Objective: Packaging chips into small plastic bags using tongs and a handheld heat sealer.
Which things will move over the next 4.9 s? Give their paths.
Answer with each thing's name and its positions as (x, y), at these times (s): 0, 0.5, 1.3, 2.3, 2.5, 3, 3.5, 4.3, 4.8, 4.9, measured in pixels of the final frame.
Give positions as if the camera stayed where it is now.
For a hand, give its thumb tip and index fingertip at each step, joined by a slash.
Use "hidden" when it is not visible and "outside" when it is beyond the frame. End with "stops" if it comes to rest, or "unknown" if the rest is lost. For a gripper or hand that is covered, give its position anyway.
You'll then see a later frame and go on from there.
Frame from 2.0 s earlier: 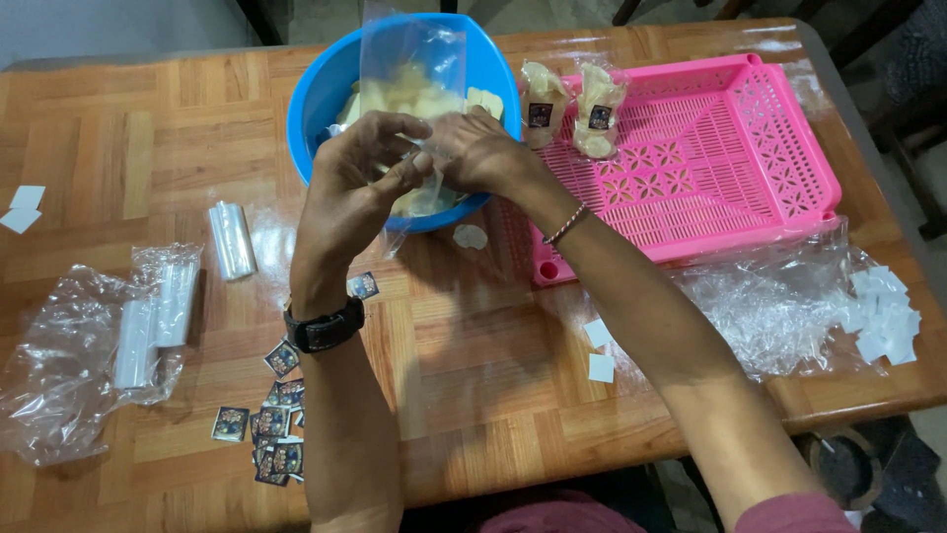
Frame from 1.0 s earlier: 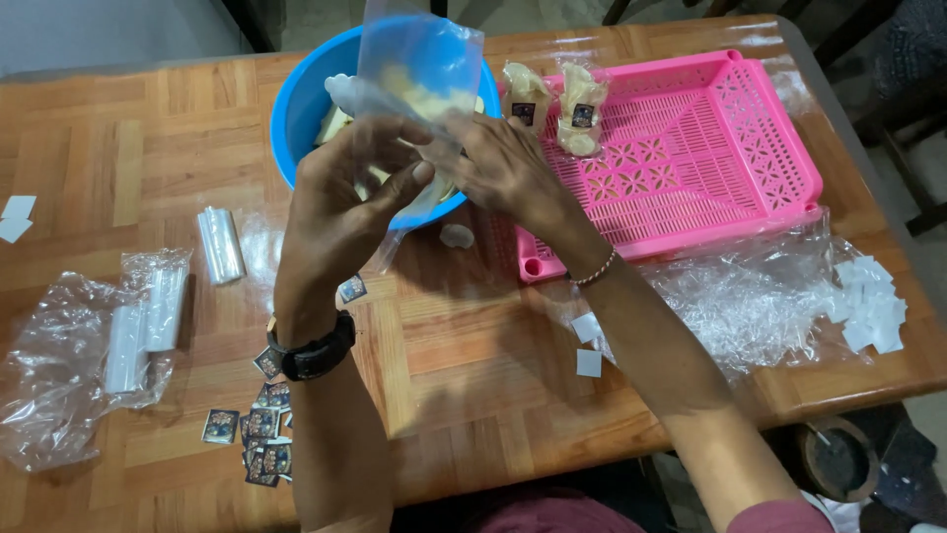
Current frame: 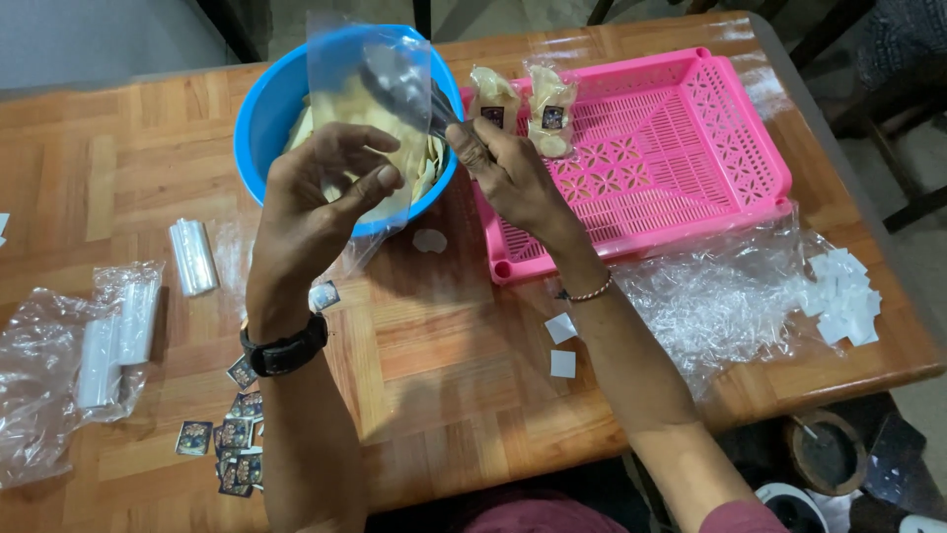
clear plastic bag: (368, 113) (358, 112) (341, 109) (352, 120) (341, 114) (321, 110) (275, 105) (315, 103) stops
metal tongs: (441, 116) (437, 104) (448, 118) (462, 127) (458, 123) (460, 125) (485, 92) (495, 64) (496, 79) (496, 78)
left hand: (399, 167)/(392, 139) (392, 164)/(389, 140) (375, 159)/(372, 134) (392, 158)/(388, 140) (384, 158)/(382, 139) (361, 157)/(358, 138) (315, 149)/(316, 134) (345, 151)/(347, 139) stops
right hand: (448, 138)/(466, 176) (445, 133)/(454, 164) (449, 131)/(441, 142) (457, 137)/(451, 131) (458, 137)/(451, 128) (451, 139)/(448, 123) (483, 128)/(484, 69) (480, 82)/(463, 54) (479, 88)/(461, 67) (494, 70)/(455, 67)

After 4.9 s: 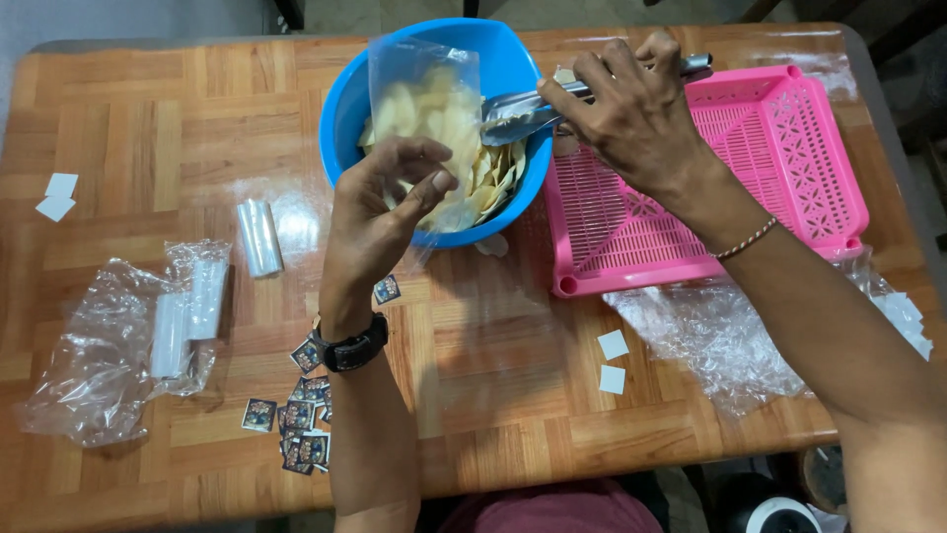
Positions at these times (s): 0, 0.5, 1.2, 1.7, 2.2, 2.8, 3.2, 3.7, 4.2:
clear plastic bag: (425, 126) (421, 125) (411, 116) (431, 108) (448, 115) (455, 134) (449, 129) (447, 133) (449, 120)
metal tongs: (589, 95) (584, 95) (618, 65) (680, 49) (639, 87) (615, 99) (591, 96) (594, 100) (531, 107)
small bunch of yellow chips: (500, 124) (489, 91) (470, 36) (480, 33) (446, 107) (446, 149) (432, 148) stops
left hand: (450, 178)/(448, 162) (448, 176)/(445, 162) (437, 163)/(428, 146) (435, 154)/(430, 142) (453, 159)/(440, 151) (466, 170)/(450, 132) (463, 159)/(460, 137) (457, 156)/(461, 148) (452, 150)/(454, 146)
right hand: (587, 85)/(549, 79) (559, 81)/(545, 93) (616, 93)/(618, 45) (664, 79)/(654, 23) (640, 127)/(612, 69) (598, 143)/(585, 63) (575, 138)/(563, 71) (579, 141)/(580, 79) (498, 177)/(527, 110)

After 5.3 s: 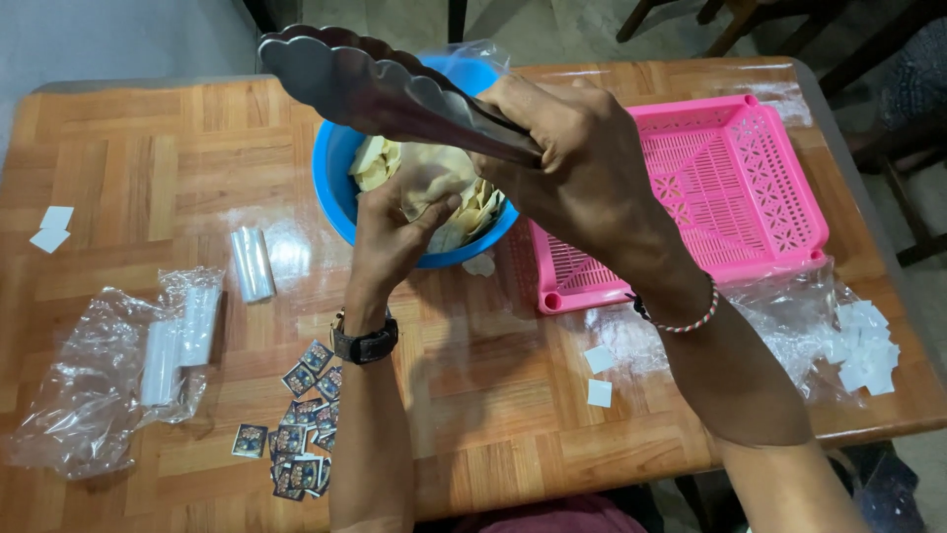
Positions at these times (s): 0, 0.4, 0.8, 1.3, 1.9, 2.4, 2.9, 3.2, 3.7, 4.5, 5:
clear plastic bag: (440, 163) (442, 166) (447, 165) (461, 139) (470, 128) (442, 119) (435, 112) (431, 108) (430, 107) (431, 105) (420, 102)
metal tongs: (459, 118) (466, 130) (482, 130) (554, 94) (623, 138) (578, 138) (552, 138) (523, 148) (519, 153) (519, 164) (518, 164)
small bunch of yellow chips: (428, 181) (431, 184) (432, 180) (433, 175) (442, 169) (430, 164) (427, 159) (425, 155) stops
left hand: (457, 193)/(451, 178) (457, 190)/(453, 182) (457, 191)/(452, 184) (453, 188)/(447, 178) (456, 183)/(455, 175) (454, 185)/(452, 172) (450, 186)/(443, 176) (451, 184)/(446, 168) (448, 181)/(445, 166) (443, 181)/(439, 164) (441, 178)/(438, 160)
right hand: (470, 159)/(500, 148) (492, 146)/(504, 154) (519, 124)/(541, 146) (522, 132)/(569, 163) (584, 168)/(565, 172) (552, 160)/(544, 174) (533, 160)/(540, 169) (511, 175)/(533, 154) (518, 187)/(533, 143) (519, 195)/(518, 164) (512, 195)/(516, 169)

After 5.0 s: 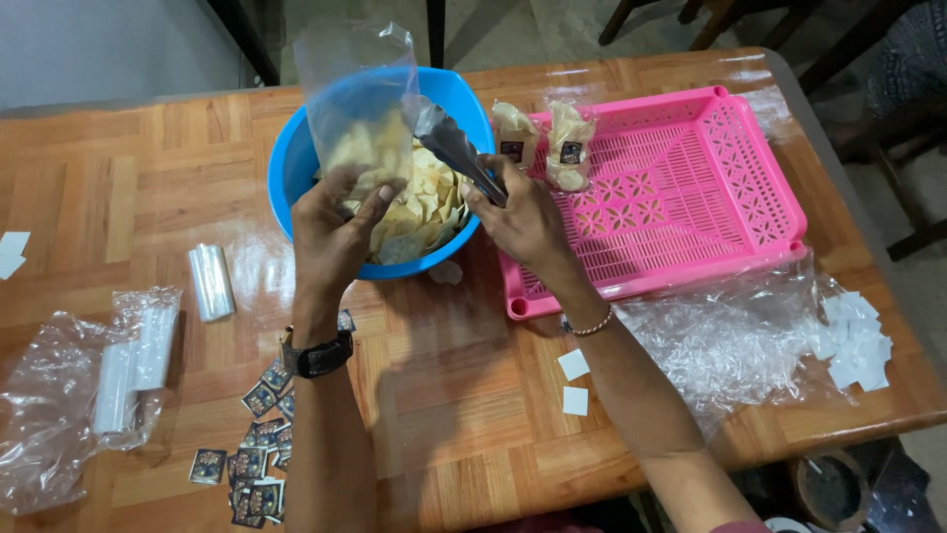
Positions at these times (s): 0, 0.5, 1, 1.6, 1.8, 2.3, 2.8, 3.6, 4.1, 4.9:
left hand: (389, 183)/(384, 164) (391, 186)/(384, 167) (395, 186)/(390, 165) (396, 186)/(391, 165) (396, 187)/(391, 166) (395, 187)/(390, 166) (396, 187)/(393, 166) (403, 186)/(401, 165) (400, 185)/(395, 165) (404, 187)/(403, 168)
right hand: (469, 197)/(474, 171) (478, 202)/(482, 201) (477, 202)/(480, 201) (475, 201)/(480, 202) (474, 201)/(481, 204) (469, 198)/(484, 207) (466, 198)/(485, 209) (455, 195)/(479, 201) stops

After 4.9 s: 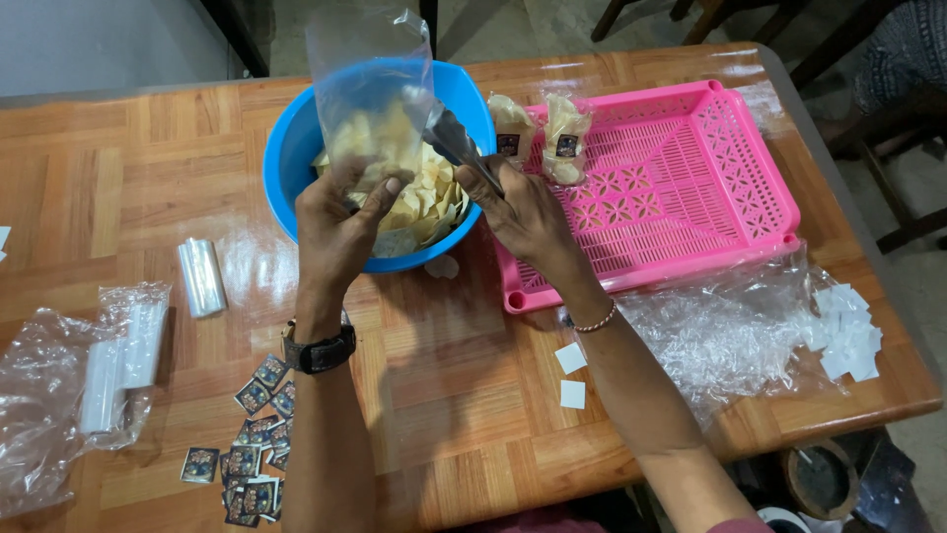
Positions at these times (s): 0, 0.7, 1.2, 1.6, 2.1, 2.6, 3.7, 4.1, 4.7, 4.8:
clear plastic bag: (370, 96) (370, 95) (369, 95) (361, 94) (360, 91) stops
metal tongs: (472, 160) (472, 162) (471, 164) (474, 159) (485, 158) (497, 154) (480, 156) stops
left hand: (400, 178)/(400, 159) (397, 176)/(397, 157) (397, 176)/(396, 158) (394, 177)/(391, 156) (394, 175)/(389, 152) (391, 176)/(389, 158) stops
right hand: (463, 172)/(477, 194) (458, 176)/(475, 186) (457, 180)/(480, 192) (466, 169)/(477, 184) (467, 173)/(477, 152) (472, 176)/(481, 128) (454, 180)/(457, 134) (455, 171)/(461, 133) (459, 173)/(468, 133) (459, 171)/(469, 130)

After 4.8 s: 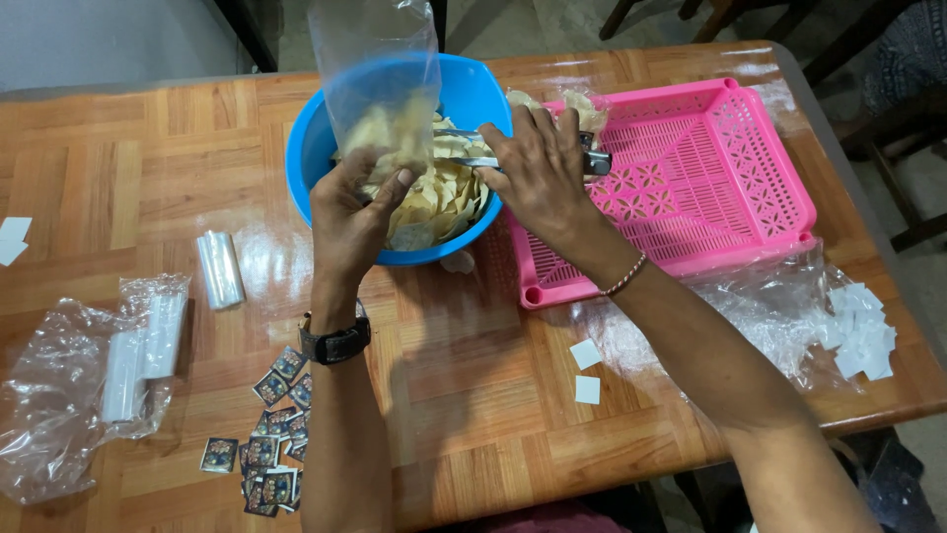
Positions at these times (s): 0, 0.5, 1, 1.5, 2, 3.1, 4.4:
clear plastic bag: (379, 86) (378, 85) (380, 84) (380, 86) (374, 86) (371, 87) (371, 105)
right hand: (478, 166)/(489, 125) (478, 171)/(490, 128) (477, 162)/(489, 125) (474, 161)/(485, 124) (462, 154)/(465, 118) (500, 189)/(487, 143) (483, 150)/(493, 116)

